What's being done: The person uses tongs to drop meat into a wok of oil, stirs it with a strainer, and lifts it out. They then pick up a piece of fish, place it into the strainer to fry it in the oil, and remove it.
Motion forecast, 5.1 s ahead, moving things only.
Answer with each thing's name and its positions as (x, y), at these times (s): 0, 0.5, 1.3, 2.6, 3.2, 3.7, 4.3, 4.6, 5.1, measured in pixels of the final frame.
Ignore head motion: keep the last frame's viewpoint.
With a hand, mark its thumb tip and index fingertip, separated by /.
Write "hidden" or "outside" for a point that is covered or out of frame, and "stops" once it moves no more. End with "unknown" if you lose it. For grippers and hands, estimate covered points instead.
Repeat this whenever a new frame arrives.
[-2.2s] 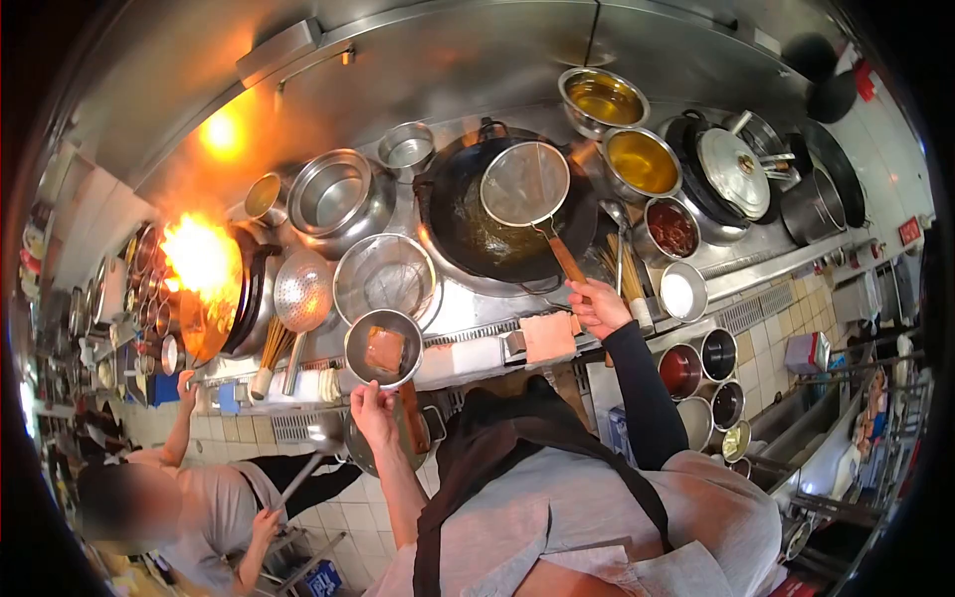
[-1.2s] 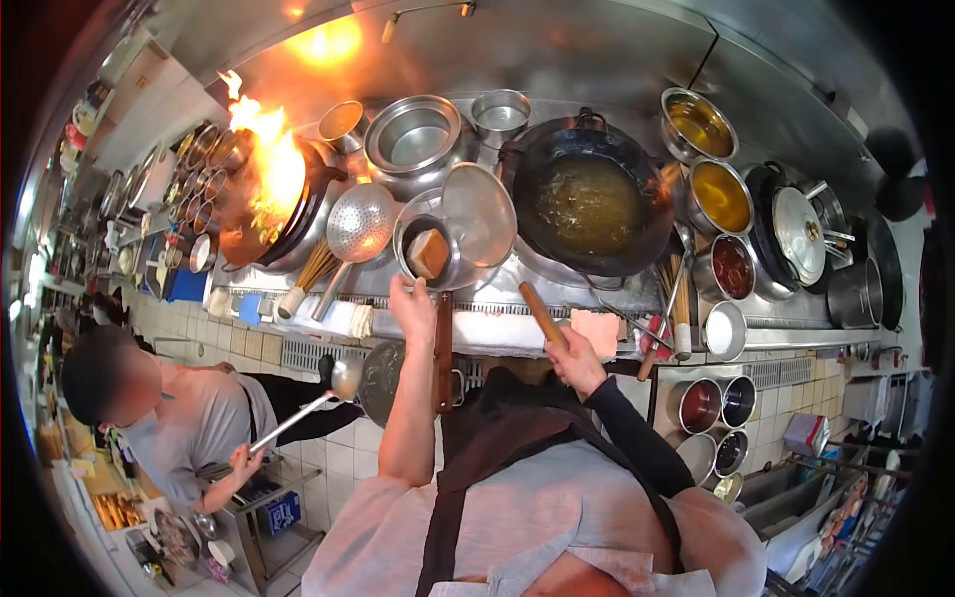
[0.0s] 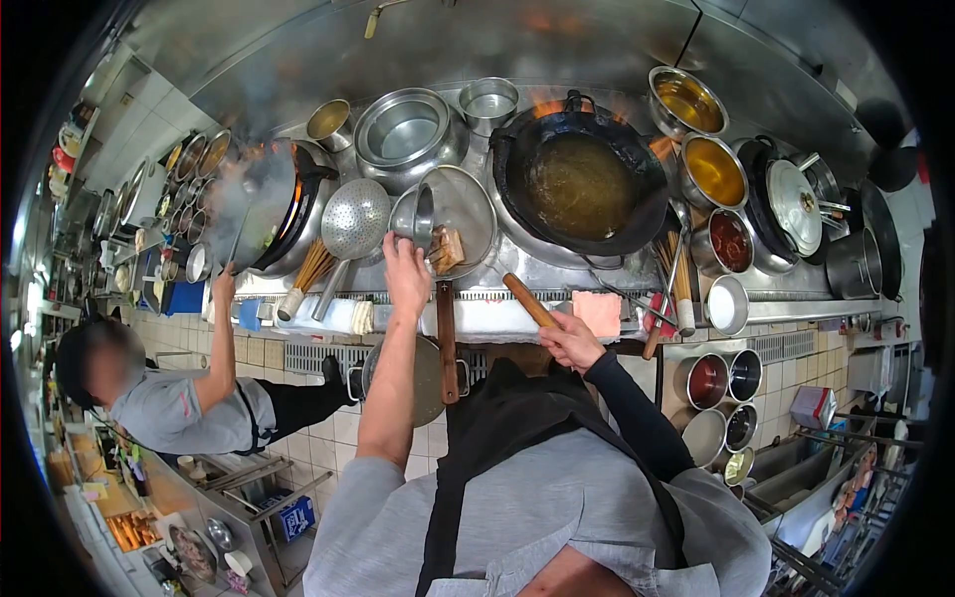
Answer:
fine mesh skimmer with light wooden handle: (457, 218) (464, 211) (465, 214) (450, 192) (451, 179) (487, 190) (457, 174) (452, 156) (438, 168)
small steel bowl: (413, 218) (410, 224) (415, 230) (511, 586) hidden hidden hidden hidden hidden
block of pork belly: (446, 248) (446, 248) (446, 248) (446, 248) (446, 248) (446, 248) (438, 218) (429, 217) (427, 209)
large wire strainer with dark wooden handle: (443, 230) (443, 230) (443, 230) (443, 230) (443, 230) (441, 228) (445, 218) (440, 209) (439, 196)
left hand: (419, 251)/(410, 249) (409, 259)/(401, 260) (409, 269)/(405, 268) (533, 592)/(530, 590) (479, 523)/(490, 515) (453, 346)/(458, 351) (445, 357)/(449, 365) (444, 352)/(446, 357) (444, 348)/(449, 352)
right hand: (542, 332)/(542, 328) (544, 330)/(541, 323) (546, 333)/(542, 328) (540, 286)/(545, 286) (547, 289)/(545, 283) (563, 322)/(566, 302) (539, 331)/(545, 308) (540, 325)/(546, 300) (514, 329)/(520, 304)

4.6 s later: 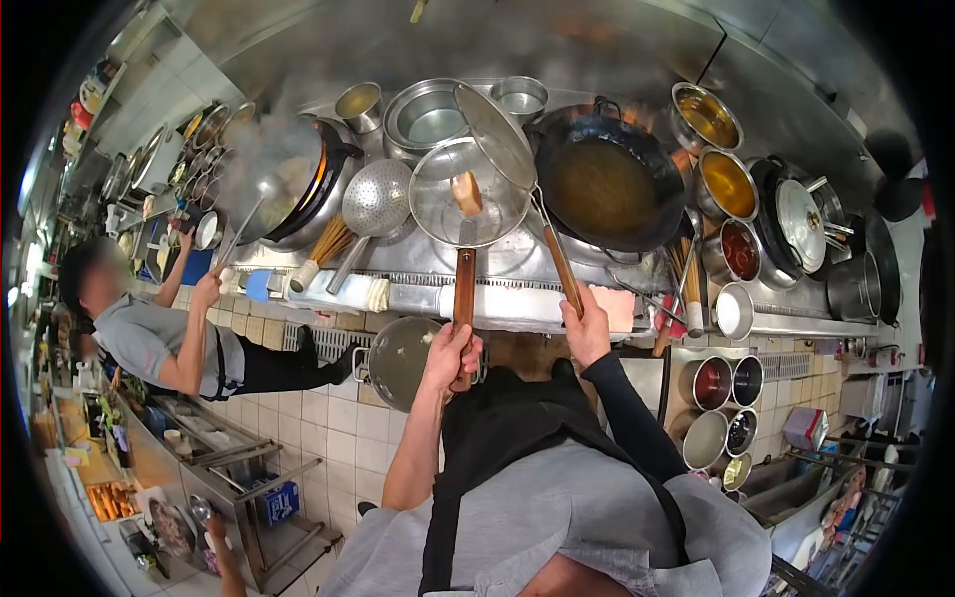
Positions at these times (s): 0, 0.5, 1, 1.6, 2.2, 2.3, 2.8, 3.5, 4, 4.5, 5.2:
fine mesh skimmer with light wooden handle: (495, 136) (483, 144) (453, 164) (466, 168) (507, 165) (508, 176) (511, 160) (524, 144) (530, 156) (611, 129) (683, 183)
block of pork belly: (466, 193) (465, 184) (456, 201) (466, 203) (462, 191) (457, 201) (473, 207) (500, 157) (468, 201) (542, 164) (619, 185)
large wire strainer with dark wooden handle: (469, 193) (469, 181) (469, 195) (474, 194) (464, 185) (459, 196) (462, 206) (475, 173) (469, 199) (526, 162) (605, 181)
left hand: (469, 326)/(470, 332) (469, 322)/(474, 327) (470, 327)/(473, 335) (472, 328)/(476, 336) (468, 326)/(468, 332) (465, 330)/(465, 337) (459, 331)/(459, 338) (474, 327)/(476, 335) (469, 333)/(471, 339) (505, 299)/(503, 304) (590, 273)/(591, 281)
right hand: (567, 305)/(574, 282) (542, 306)/(548, 283) (540, 308)/(543, 284) (545, 309)/(548, 287) (545, 312)/(548, 312) (547, 313)/(550, 314) (560, 316)/(565, 298) (562, 308)/(566, 296) (567, 309)/(568, 305) (622, 305)/(630, 290) (665, 329)/(674, 315)

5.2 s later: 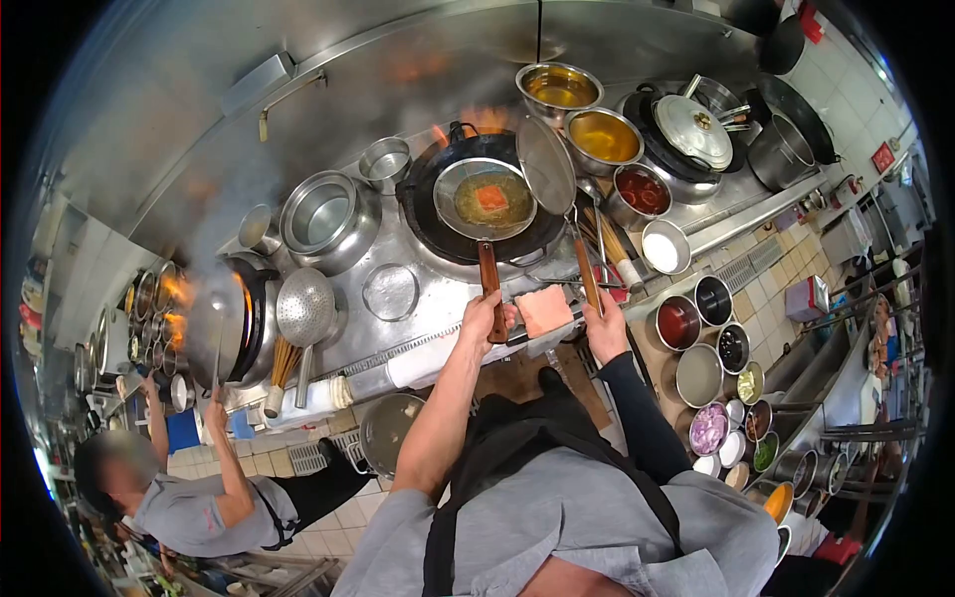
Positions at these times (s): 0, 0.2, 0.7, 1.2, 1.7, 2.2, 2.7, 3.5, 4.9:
fine mesh skimmer with light wooden handle: (546, 164) (529, 167) (498, 197) (512, 203) stops
left hand: (497, 291)/(503, 297) (500, 295)/(505, 300) (501, 298)/(510, 301) (518, 406)/(526, 414) (518, 545)/(515, 547) (509, 538)/(507, 539) (477, 501)/(478, 502) (477, 499)/(480, 503) (484, 509)/(482, 510)
right hand: (586, 305)/(590, 288) (581, 295)/(589, 280) (580, 292)/(584, 267) (595, 434)/(590, 430) (598, 300)/(592, 300) (598, 295)/(594, 300) (611, 433)/(616, 434) (602, 429)/(605, 425) (602, 432)/(606, 433)

